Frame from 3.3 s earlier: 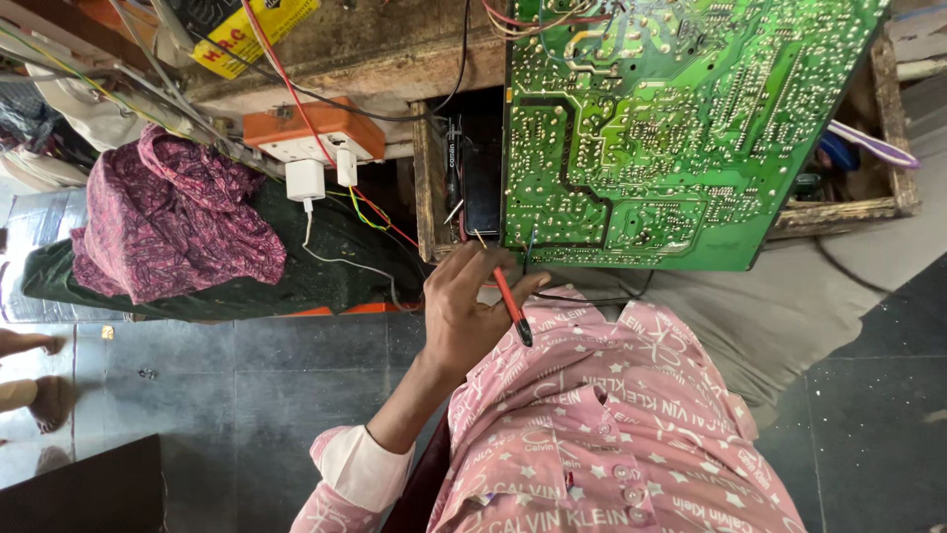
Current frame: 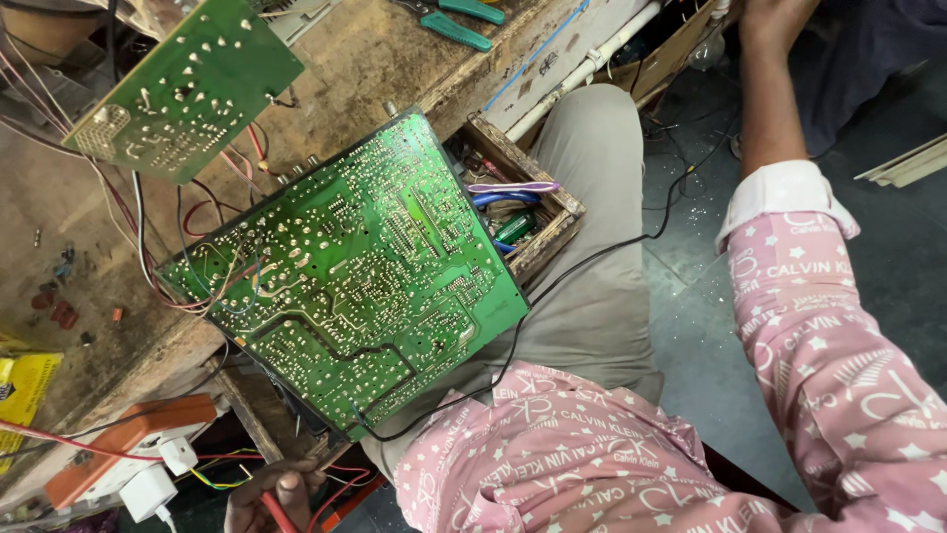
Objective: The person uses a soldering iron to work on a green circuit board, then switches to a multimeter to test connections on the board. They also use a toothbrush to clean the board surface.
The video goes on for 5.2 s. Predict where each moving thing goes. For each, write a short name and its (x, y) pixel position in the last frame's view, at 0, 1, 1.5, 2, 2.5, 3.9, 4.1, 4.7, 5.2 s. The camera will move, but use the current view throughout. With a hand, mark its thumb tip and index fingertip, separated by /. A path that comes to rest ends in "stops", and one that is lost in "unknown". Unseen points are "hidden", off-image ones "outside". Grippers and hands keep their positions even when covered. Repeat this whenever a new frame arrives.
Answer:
red multimeter test probe: (277, 511) outside (422, 467) (447, 339) (398, 328) (393, 326) (433, 299) (473, 272) (448, 291)
left hand: (288, 474)/(282, 474) (296, 479)/(275, 481) (399, 436)/(379, 384) (308, 405)/(302, 376) (319, 399)/(324, 382) (323, 392)/(328, 375) (300, 389)/(300, 373) outside unknown

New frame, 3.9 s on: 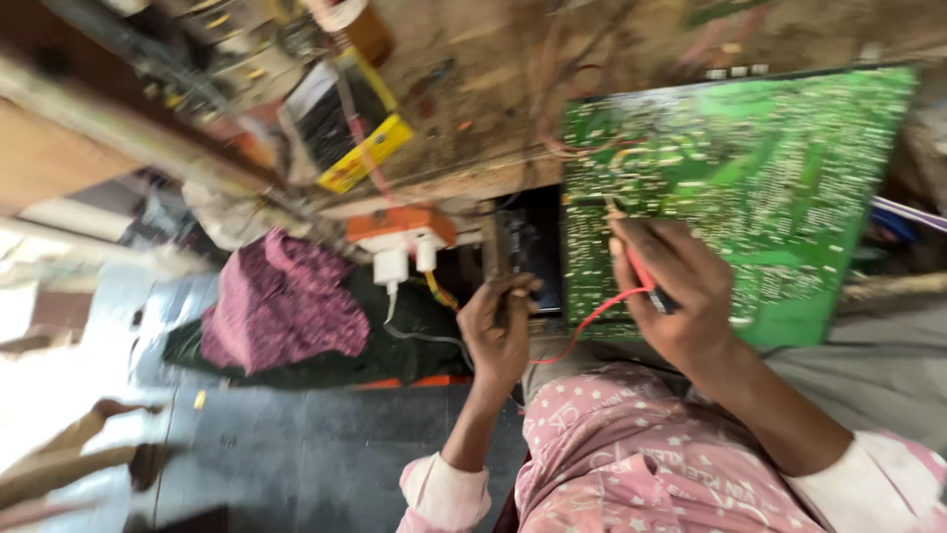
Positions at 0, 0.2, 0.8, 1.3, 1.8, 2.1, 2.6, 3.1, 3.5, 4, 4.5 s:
red multimeter test probe: (641, 269) (695, 269) (754, 267) (725, 270) (691, 281) (672, 268) (665, 268) (647, 270) (598, 254) stops
left hand: (518, 287)/(530, 277) (508, 273)/(516, 261) (346, 107)/(345, 101) unknown
right hand: (618, 244)/(614, 217) (659, 245)/(659, 223) (718, 248)/(725, 234) (688, 244)/(693, 229) (661, 256)/(670, 235) (650, 249)/(656, 223) (650, 261)/(652, 224) (653, 279)/(650, 219) (692, 258)/(679, 222) (721, 242)/(706, 208) (835, 187)/(829, 173)

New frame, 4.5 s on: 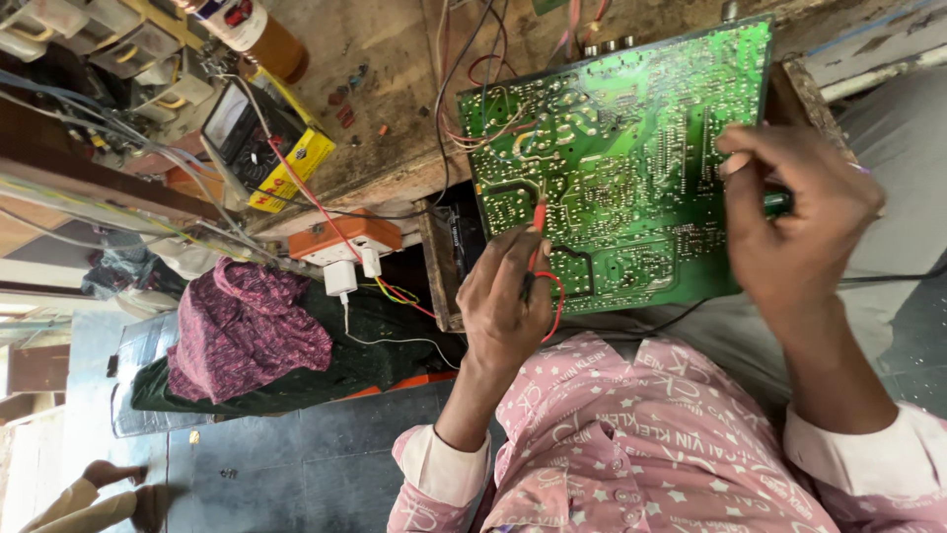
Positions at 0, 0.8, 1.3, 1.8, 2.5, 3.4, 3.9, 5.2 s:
red multimeter test probe: (534, 243) (497, 259) (534, 246) (560, 264) (627, 246) (617, 230) (626, 223) (686, 232)
left hand: (533, 261)/(533, 235) (501, 260)/(495, 244) (543, 251)/(530, 226) (574, 265)/(556, 248) (583, 304)/(589, 297) (612, 316)/(611, 315) (619, 313)/(620, 306) (272, 132)/(260, 134)
right hand: (740, 145)/(731, 132) outside unknown

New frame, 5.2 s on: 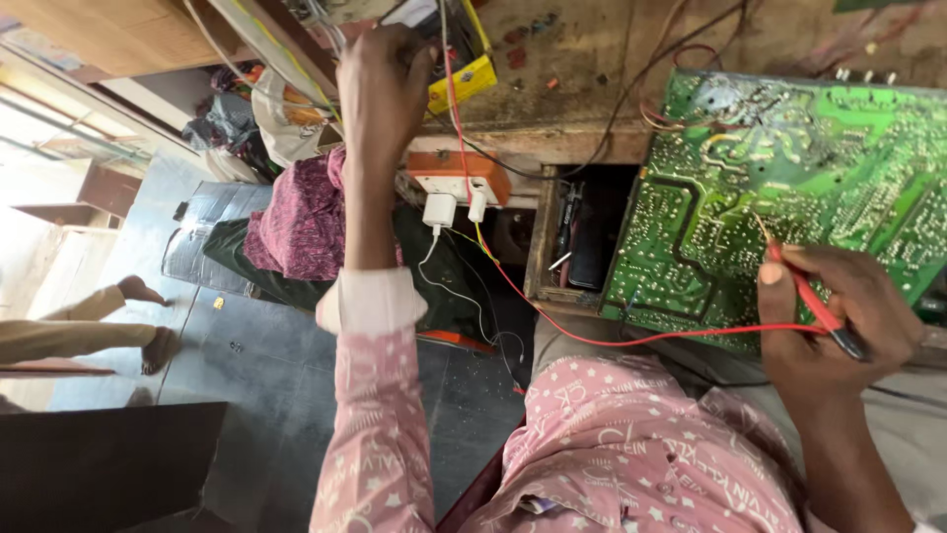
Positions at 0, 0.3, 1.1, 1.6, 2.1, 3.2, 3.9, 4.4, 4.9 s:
red multimeter test probe: (809, 298) (805, 297) (789, 308) (759, 304) (753, 305) (795, 309) (780, 300) (796, 296) (796, 292)
left hand: (430, 52)/(419, 50) (434, 46)/(411, 40) (471, 204)/(476, 179) (644, 453)/(651, 439) (679, 447)/(684, 433) outside (718, 351)/(719, 380) (732, 338)/(725, 367) (732, 332)/(728, 362)
right hand: (777, 271)/(791, 261) (774, 275)/(788, 266) (752, 271)/(768, 258) (725, 269)/(736, 255) (722, 270)/(732, 255) (762, 276)/(766, 267) (749, 269)/(756, 260) (764, 266)/(771, 260) (766, 265)/(771, 256)

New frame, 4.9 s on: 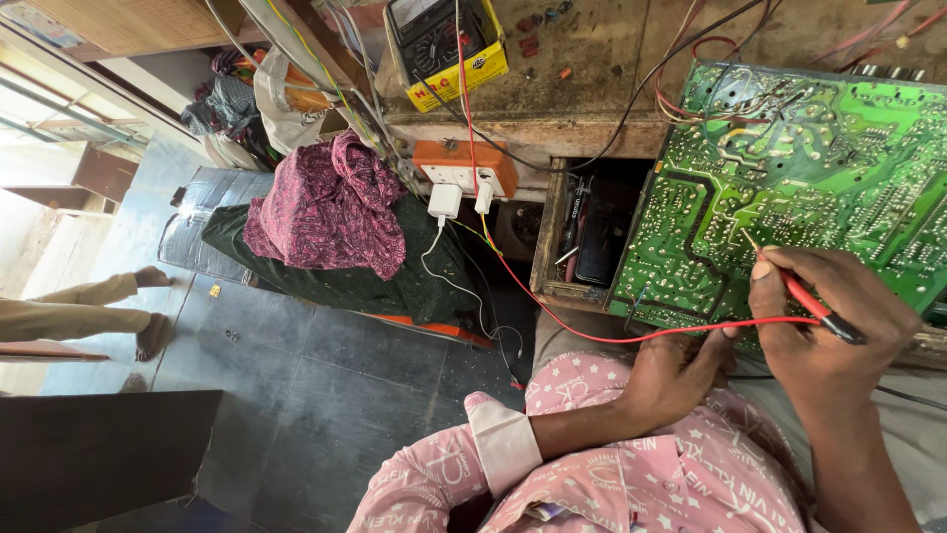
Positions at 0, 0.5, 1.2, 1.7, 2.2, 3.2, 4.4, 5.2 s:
red multimeter test probe: (802, 293) (801, 294) (802, 295) (785, 303) (837, 314) outside outside outside
left hand: (734, 332)/(729, 363) (736, 338)/(733, 355) (748, 349)/(741, 356) (745, 385)/(705, 393) (735, 405)/(696, 408) (586, 338)/(581, 302) (442, 211)/(437, 225) (406, 35)/(394, 43)
right hand: (773, 265)/(778, 257) (769, 262)/(778, 257) (768, 261)/(777, 257) (751, 269)/(762, 254) (809, 266)/(840, 253) outside outside outside

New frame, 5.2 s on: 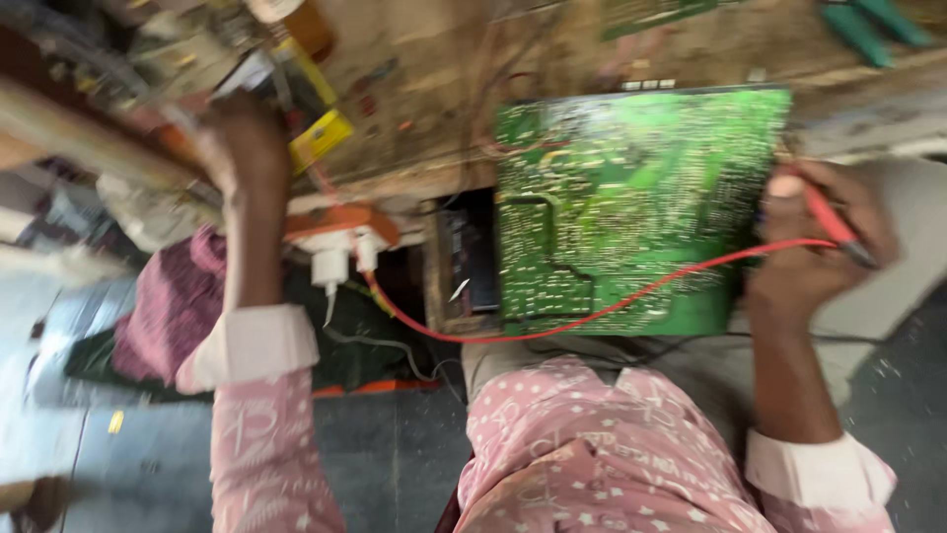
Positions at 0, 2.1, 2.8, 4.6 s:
red multimeter test probe: (826, 216) (819, 198) (775, 259) (627, 447)
left hand: (255, 104)/(245, 114) (503, 404)/(497, 409) (592, 400)/(594, 388) (594, 401)/(590, 404)
right hand: (782, 185)/(806, 172) (778, 165)/(800, 155) (726, 233)/(742, 221) outside

